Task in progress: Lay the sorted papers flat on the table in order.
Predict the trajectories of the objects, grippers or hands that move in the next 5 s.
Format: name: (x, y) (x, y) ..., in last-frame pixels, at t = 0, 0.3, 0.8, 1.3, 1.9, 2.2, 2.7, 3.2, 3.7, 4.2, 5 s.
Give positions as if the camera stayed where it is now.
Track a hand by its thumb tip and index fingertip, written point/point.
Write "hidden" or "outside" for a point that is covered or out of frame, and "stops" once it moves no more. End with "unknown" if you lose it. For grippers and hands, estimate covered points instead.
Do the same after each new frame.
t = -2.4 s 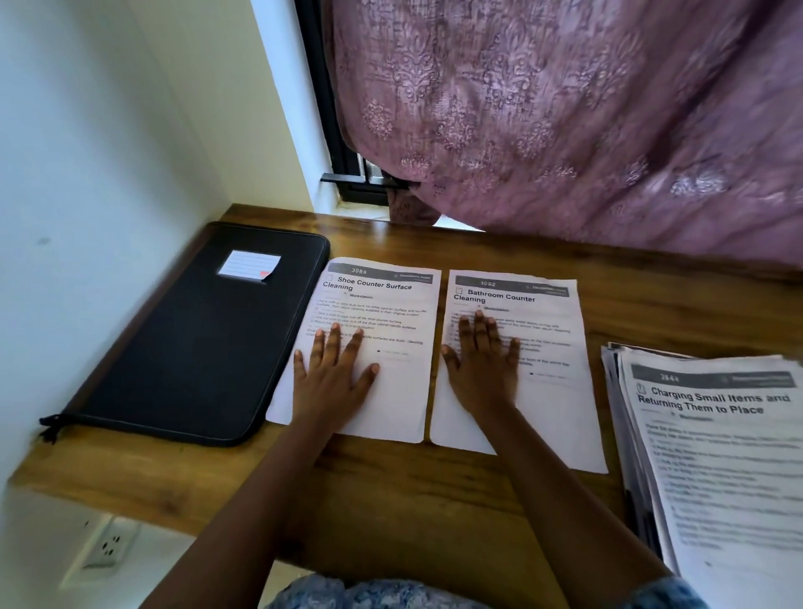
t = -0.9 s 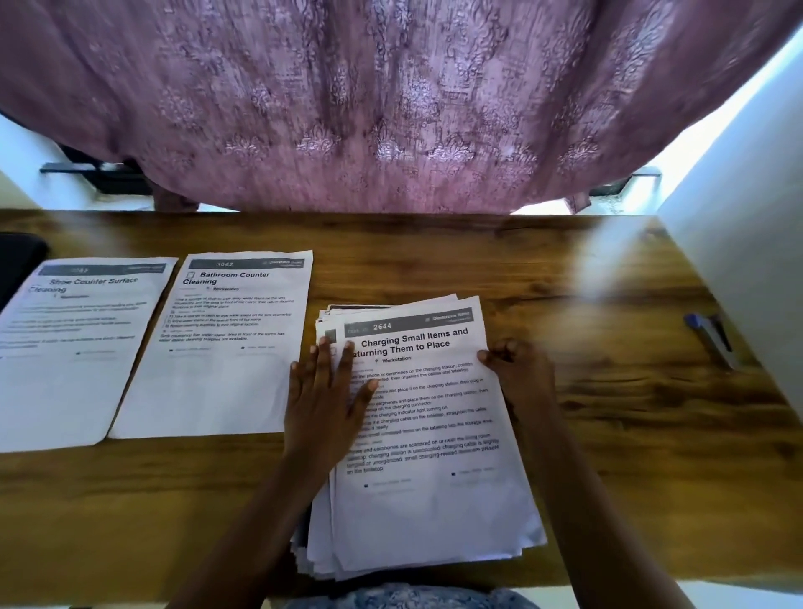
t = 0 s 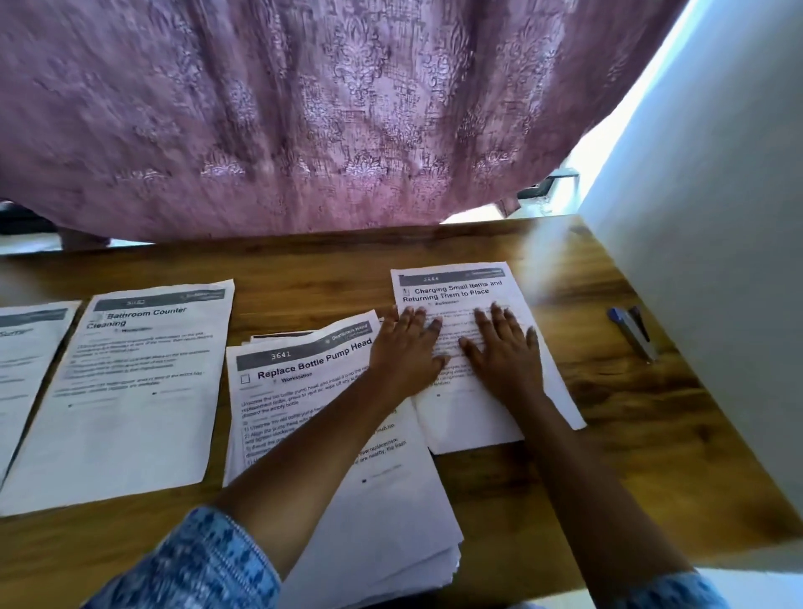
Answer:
Replace Bottle Pump Head sheet: (345, 458) (345, 458) (346, 460) (353, 436) (123, 327) outside outside outside stops
Mirror Cleaning sheet: hidden hidden hidden hidden (280, 443) (280, 443) (280, 443) (280, 443) (315, 461) (330, 455) (120, 369)
left hand: (448, 349)/(436, 309) (450, 354)/(437, 331) (321, 410)/(302, 372) (303, 402)/(275, 362) (35, 365)/(24, 353) outside outside (122, 393)/(124, 362) (304, 428)/(299, 398) (299, 424)/(296, 385) (78, 360)/(47, 330)
right hand: (462, 338)/(481, 308) (456, 335)/(473, 304) (385, 377)/(416, 376) (406, 381)/(409, 380) (200, 292)/(199, 285) (30, 356)/(51, 347) outside/(7, 366) (168, 363)/(180, 341) (377, 372)/(405, 358) (402, 356)/(407, 360) (221, 294)/(225, 299)

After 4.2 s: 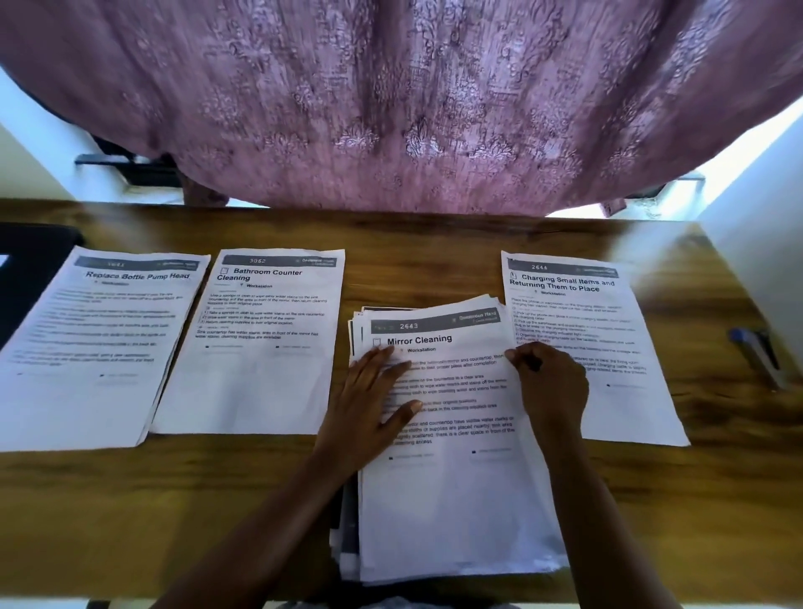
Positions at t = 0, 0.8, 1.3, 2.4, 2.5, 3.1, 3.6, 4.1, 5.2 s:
Mirror Cleaning sheet: (454, 433) (265, 324) (250, 336) (260, 339) (260, 339) (260, 339) (260, 339) hidden hidden
Wipe Railings sheet: hidden (461, 417) (461, 417) (467, 432) (478, 434) (355, 321) (236, 345) (241, 342) (537, 303)
Dining Area WS 19 sheet: hidden hidden hidden hidden hidden (438, 438) (438, 438) (438, 438) (558, 396)
left hand: (417, 398)/(407, 360) (222, 310)/(197, 279) (266, 355)/(252, 318) (421, 397)/(411, 351) (423, 398)/(409, 348) (293, 312)/(271, 275) (252, 345)/(235, 306) (260, 352)/(250, 320) (484, 351)/(442, 304)
right hand: (513, 348)/(515, 353) (345, 265)/(344, 270) (292, 333)/(297, 302) (509, 353)/(520, 371) (517, 351)/(522, 368) (428, 272)/(430, 273) (280, 328)/(291, 273) (293, 318)/(323, 278) (591, 331)/(580, 331)

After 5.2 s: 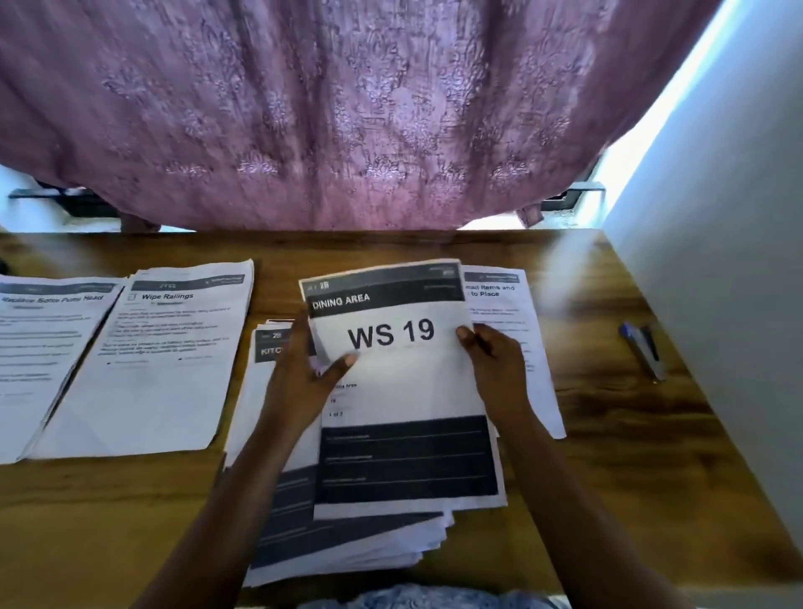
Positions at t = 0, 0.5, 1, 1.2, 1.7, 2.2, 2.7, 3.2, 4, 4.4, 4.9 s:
Charging Small Items sheet: (512, 329) (512, 329) (512, 329) (512, 329) (473, 352) (460, 343) (466, 338) stops
Dining Area WS 19 sheet: (401, 387) (479, 354) (497, 338) (538, 321) (610, 341) (609, 338) (615, 340) (624, 417) stops
Kitchen WS 12 sheet: (289, 458) (289, 458) (289, 458) (289, 458) (289, 458) (289, 458) (289, 458) (337, 425) (329, 421) (355, 388) (575, 296)
blue and silver stapler: (642, 349) (624, 339) (644, 464) stops
left hand: (357, 352)/(324, 310) (419, 321)/(409, 305) (439, 312)/(420, 298) (480, 293)/(461, 278) (523, 318)/(504, 282) (505, 317)/(486, 285) (514, 307)/(494, 278) (238, 359)/(223, 337) (234, 384)/(234, 359) (317, 344)/(289, 299) (522, 300)/(497, 265)
right hand: (459, 328)/(453, 329) (619, 333)/(649, 326) (629, 458)/(608, 430) (679, 331)/(667, 312) (569, 339)/(583, 306) (570, 335)/(586, 302) (574, 317)/(595, 286) (358, 361)/(377, 311) (377, 349)/(394, 330) (430, 319)/(434, 313) (631, 262)/(656, 246)

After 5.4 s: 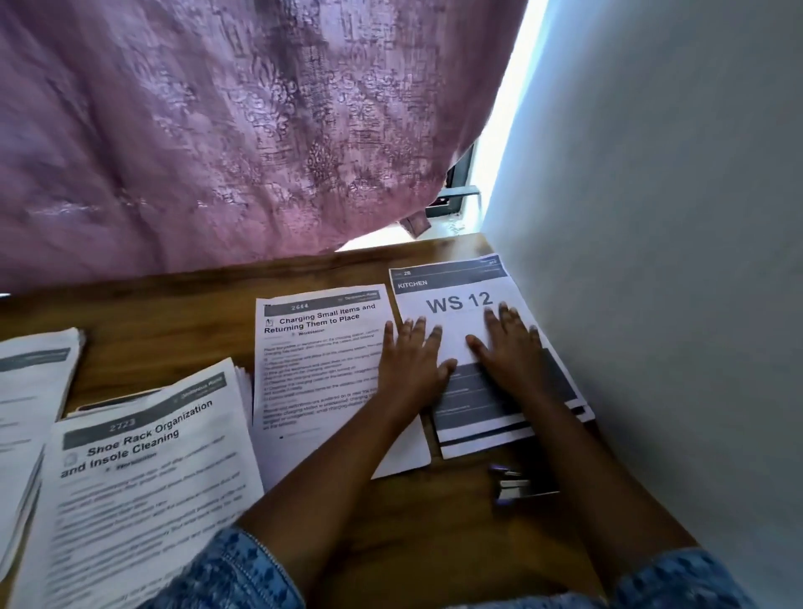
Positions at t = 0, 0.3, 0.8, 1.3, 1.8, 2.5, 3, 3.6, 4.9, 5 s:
Shoe Rack Organization sheet: (151, 496) (151, 496) (140, 554) (131, 563) (152, 528) (182, 541) (207, 506) (217, 485) (156, 427) (131, 364)
Close Mirror Cabinet sheet: hidden hidden hidden hidden (71, 564) (59, 577) (67, 556) (62, 570) outside outside
stack of printed papers: (148, 505) (148, 505) (148, 505) (148, 505) (148, 505) (124, 578) (133, 574) outside outside outside
left hand: (455, 355)/(438, 319) (384, 335)/(371, 303) (179, 476)/(178, 438) (148, 477)/(171, 436) (66, 457)/(46, 426) (76, 459)/(92, 437) (80, 430)/(78, 409) (90, 483)/(85, 452) outside outside
right hand: (472, 335)/(492, 306) (418, 324)/(435, 306) (231, 426)/(257, 422) (246, 422)/(256, 426) (263, 402)/(264, 389) (270, 435)/(268, 420) (289, 424)/(287, 410) (295, 419)/(290, 406) (83, 429)/(127, 387) (44, 422)/(75, 417)

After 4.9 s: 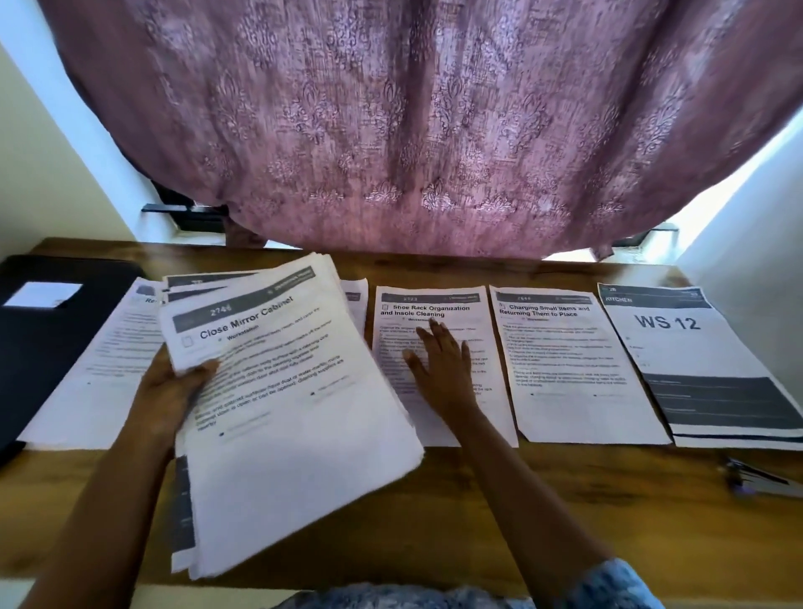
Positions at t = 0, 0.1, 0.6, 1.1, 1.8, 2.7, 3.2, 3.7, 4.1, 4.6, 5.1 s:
Shoe Rack Organization sheet: (442, 362) (436, 314) stops
Close Mirror Cabinet sheet: (286, 408) (325, 421) (459, 462) (462, 456) (344, 343) (156, 356) stops
Dishwasher Loading sheet: hidden hidden hidden hidden (441, 494) (441, 494) (441, 494) (468, 457) (468, 454) (332, 346) (178, 357)
stack of printed papers: (282, 421) (319, 433) (453, 473) (454, 469) (461, 467) stops
left hand: (219, 363)/(214, 336) (258, 371)/(255, 338) (397, 395)/(397, 370) (409, 394)/(400, 372) (268, 347)/(259, 332) (167, 362)/(146, 337) (363, 373)/(359, 349) (444, 419)/(433, 387) (446, 418)/(433, 375) (266, 335)/(254, 312) (179, 347)/(155, 315)
right hand: (407, 347)/(420, 328) (426, 330)/(410, 337) (490, 410)/(501, 391) (518, 395)/(524, 404) (405, 291)/(406, 293) (179, 358)/(191, 323) (400, 366)/(391, 356) (476, 390)/(505, 347) (495, 386)/(516, 357) (380, 297)/(388, 280) (219, 322)/(243, 284)

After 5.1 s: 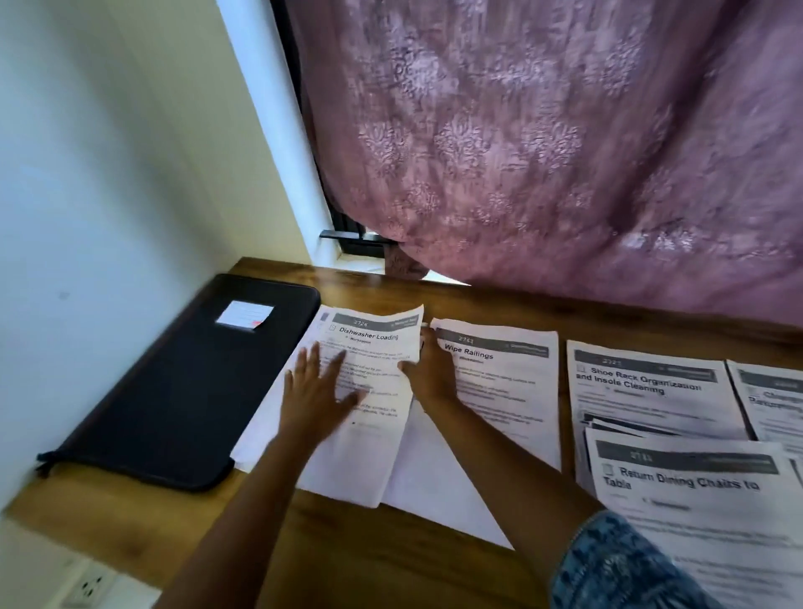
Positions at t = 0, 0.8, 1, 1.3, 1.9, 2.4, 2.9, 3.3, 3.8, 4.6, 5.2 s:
Dishwasher Loading sheet: (354, 396) (328, 392) (328, 392) (328, 392) (328, 392) (328, 392) (328, 392) (328, 392) (328, 392) hidden hidden
Return Dining Chairs sheet: (703, 527) (703, 527) (703, 527) outside outside (551, 436) (469, 420) (451, 408) stops
left hand: (358, 387)/(337, 349) (501, 412)/(492, 379) (673, 516)/(661, 474) (696, 546)/(662, 488) (716, 551)/(670, 486) (506, 399)/(499, 371) (484, 424)/(476, 395) (676, 501)/(656, 444) (748, 563)/(695, 487) outside outside
right hand: (396, 364)/(419, 325) (514, 412)/(517, 386) (715, 487)/(719, 456) (729, 517)/(764, 462) (795, 536)/outside (639, 398)/(650, 383) (525, 400)/(531, 388) (731, 499)/(756, 453) outside outside outside

